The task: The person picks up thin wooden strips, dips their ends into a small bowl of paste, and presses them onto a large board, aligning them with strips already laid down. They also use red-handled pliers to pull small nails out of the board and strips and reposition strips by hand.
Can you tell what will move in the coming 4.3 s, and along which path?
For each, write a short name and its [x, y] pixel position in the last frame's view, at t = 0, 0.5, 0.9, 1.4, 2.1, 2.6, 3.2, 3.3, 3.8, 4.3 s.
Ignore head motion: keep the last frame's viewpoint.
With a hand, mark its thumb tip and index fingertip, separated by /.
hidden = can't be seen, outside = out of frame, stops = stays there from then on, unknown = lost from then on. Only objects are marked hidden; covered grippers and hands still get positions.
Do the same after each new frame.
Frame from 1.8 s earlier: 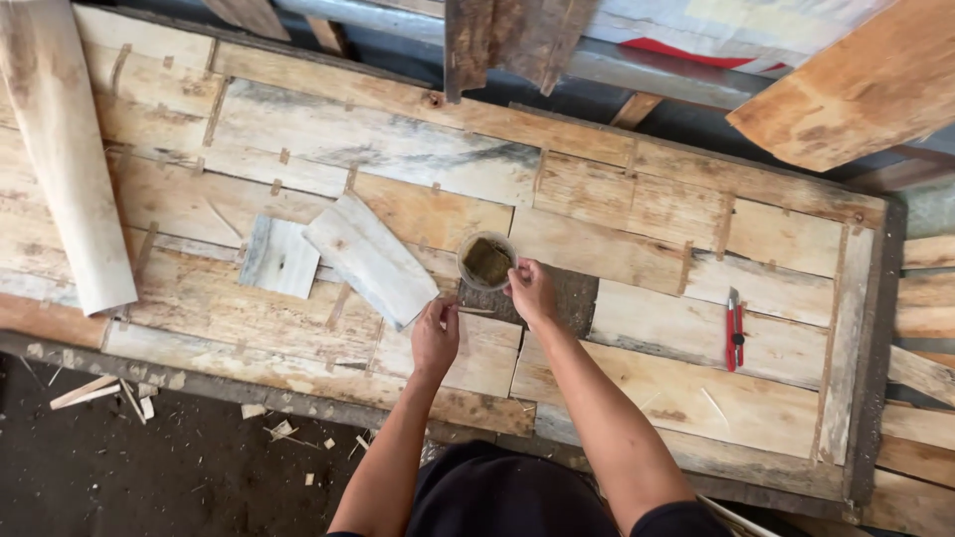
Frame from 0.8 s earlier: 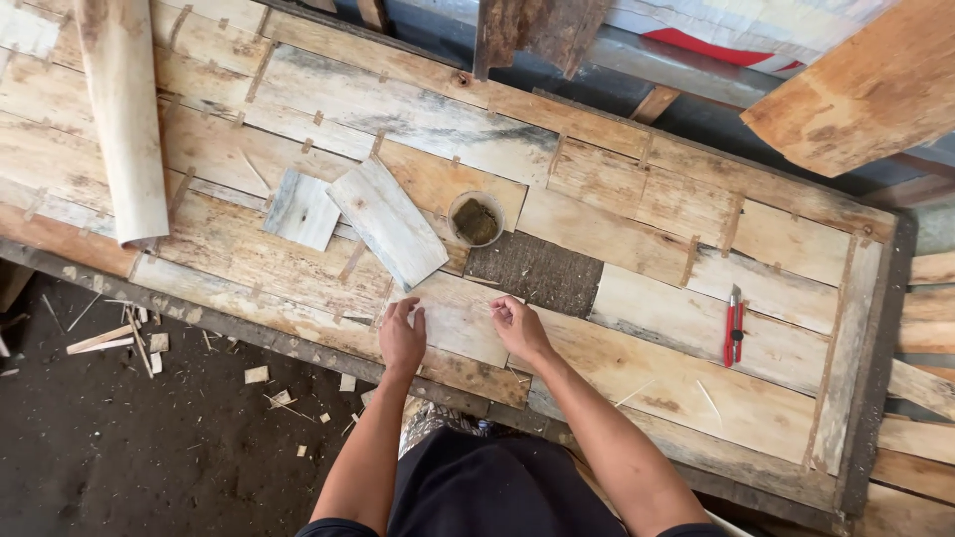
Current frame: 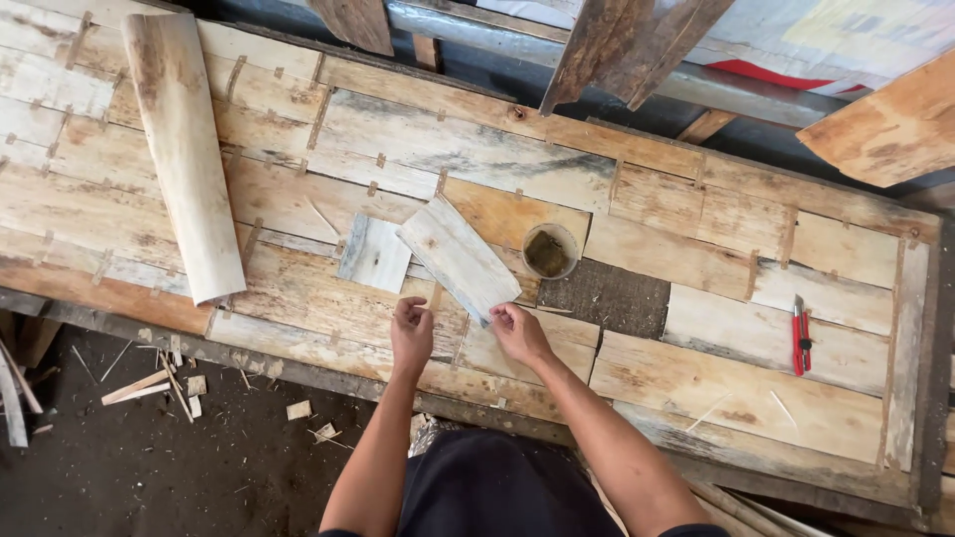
clear plastic bowl with dark sponge: [551, 251] [551, 251] [551, 251] [558, 247] [559, 248] [573, 259] stops
thin brown tape strip: [436, 297] [498, 292] [556, 273] [561, 255] [557, 290] [659, 332] [765, 354] [776, 356] [767, 352] [773, 343]
left hand: [429, 311]/[426, 304] [491, 295]/[493, 286] [534, 285]/[531, 296] [544, 267]/[533, 283] [541, 306]/[541, 322] [634, 340]/[639, 350] [736, 369]/[737, 375] [747, 372]/[747, 378] [744, 378]/[744, 383] [773, 372]/[768, 382]
right hand: [493, 319]/[493, 314] [498, 300]/[496, 288] [576, 264]/[579, 251] [540, 259]/[588, 254] [574, 251]/[584, 267] [685, 315]/[670, 316] [787, 341]/[774, 356] [794, 345]/[779, 358] [779, 332]/[773, 334] [769, 314]/[775, 314]

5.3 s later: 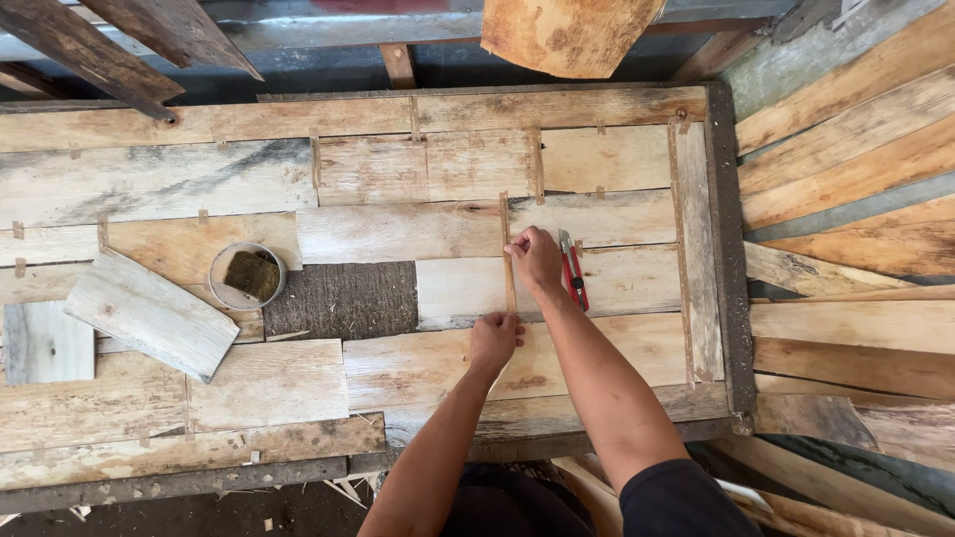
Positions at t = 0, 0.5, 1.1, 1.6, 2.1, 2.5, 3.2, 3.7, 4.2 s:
thin brown tape strip: [510, 283] [511, 284] [531, 300] [434, 312] [414, 316] [408, 312] [386, 296] [374, 296] [354, 294]
left hand: [513, 313]/[519, 324] [514, 313]/[519, 324] [527, 328]/[525, 331] [426, 333]/[426, 332] [412, 344]/[413, 343] [409, 337]/[407, 340] [395, 323]/[395, 323] [385, 320]/[383, 324] [370, 315]/[366, 318]
right hand: [505, 246]/[520, 245] [500, 260]/[521, 243] [498, 272]/[518, 244] [494, 272]/[505, 247] [442, 310]/[450, 269] [440, 310]/[450, 270] [445, 307]/[447, 269] [404, 259]/[409, 213] [402, 263]/[406, 223]

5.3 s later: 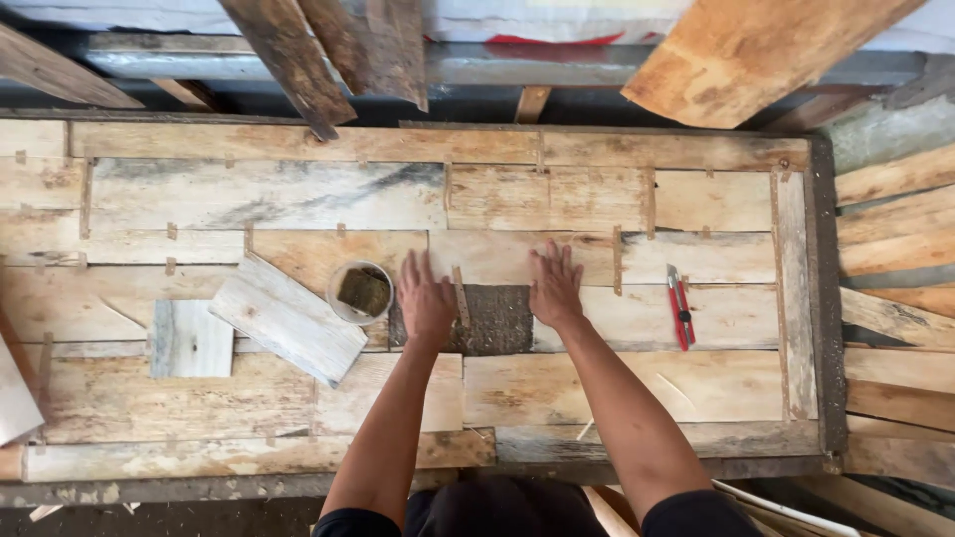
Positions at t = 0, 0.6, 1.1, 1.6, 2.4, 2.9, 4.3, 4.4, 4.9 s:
thin brown tape strip: [461, 298] [461, 298] [461, 298] [461, 298] [459, 299] [443, 300] [452, 271] stops
left hand: [444, 275]/[421, 249] [446, 277]/[440, 241] [438, 294]/[439, 258] [442, 305]/[438, 273] [424, 313]/[409, 291] [438, 310]/[433, 303] [452, 290]/[442, 280] [452, 287]/[441, 278] [458, 287]/[454, 289]
right hand: [532, 282]/[531, 249] [462, 255]/[475, 221] [463, 261]/[472, 231] [456, 271]/[452, 258] [456, 267]/[459, 264] [435, 273]/[444, 270] [452, 254]/[458, 256] [451, 253]/[458, 255] [455, 256]/[463, 250]

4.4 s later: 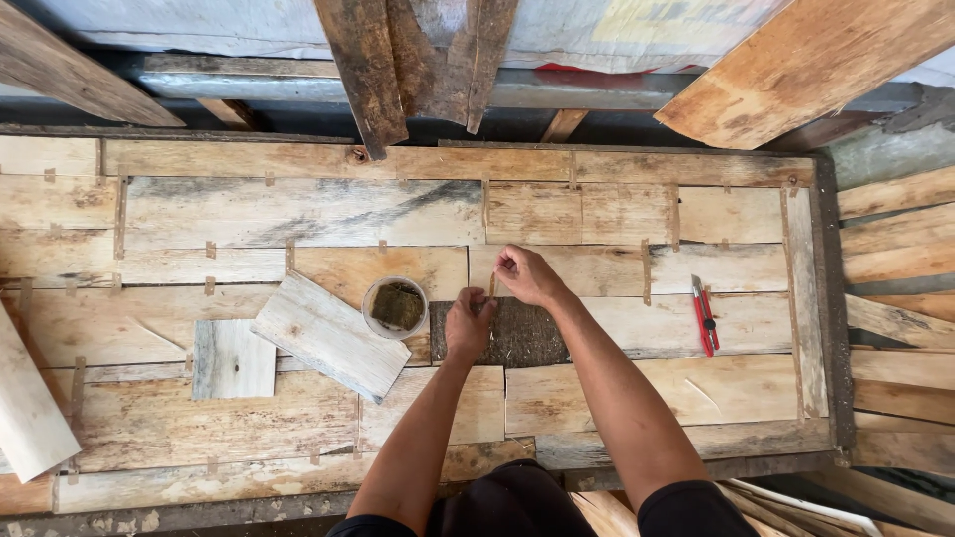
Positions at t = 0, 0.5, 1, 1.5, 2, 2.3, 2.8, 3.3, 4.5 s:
thin brown tape strip: [492, 285] [497, 285] [495, 277] [491, 263] [488, 255] stops
left hand: [493, 302]/[480, 292] [498, 302]/[493, 303] [498, 295]/[493, 295] [494, 281]/[489, 286] [488, 269]/[485, 279] stops
right hand: [493, 269]/[499, 270] [497, 271]/[504, 265] [492, 261]/[498, 256] [488, 243]/[495, 240] [484, 231]/[491, 227] [482, 230]/[488, 228] [480, 230]/[495, 218] [482, 228]/[499, 222] [486, 229]/[499, 227]

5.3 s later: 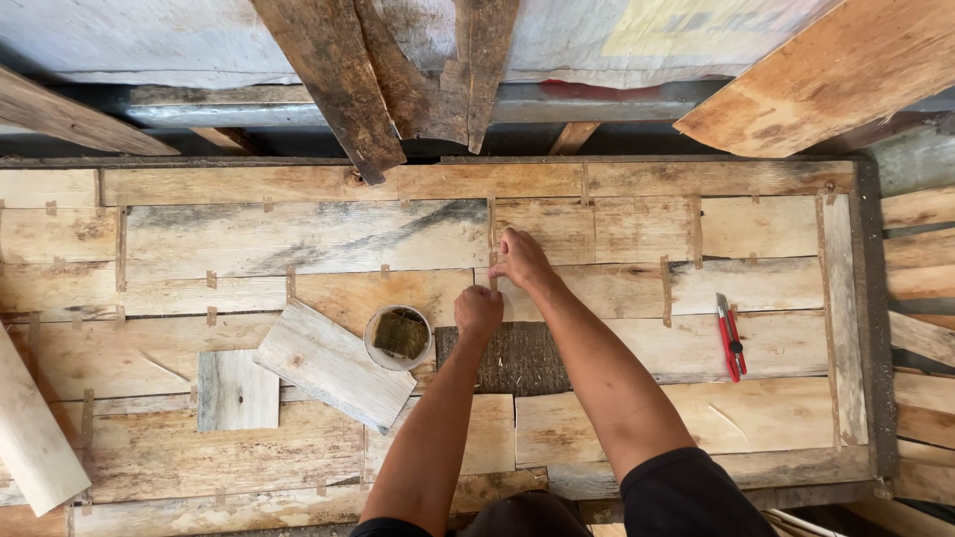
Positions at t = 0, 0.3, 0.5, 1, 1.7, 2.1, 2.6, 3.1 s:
thin brown tape strip: [494, 280] [493, 293] [493, 301] [491, 324] [471, 372] [434, 372] [403, 328] [415, 322]
left hand: [496, 295]/[494, 302] [523, 309]/[517, 313] [534, 321]/[531, 322] [495, 338]/[494, 339] [475, 381]/[472, 377] [432, 377]/[432, 381] [394, 345]/[393, 345] [401, 348]/[399, 347]
right hand: [485, 273]/[505, 252] [490, 278]/[508, 240] [490, 283]/[507, 255] [493, 290]/[498, 257] [477, 366]/[477, 366] [439, 356]/[443, 352] [417, 331]/[436, 312] [411, 331]/[438, 309]

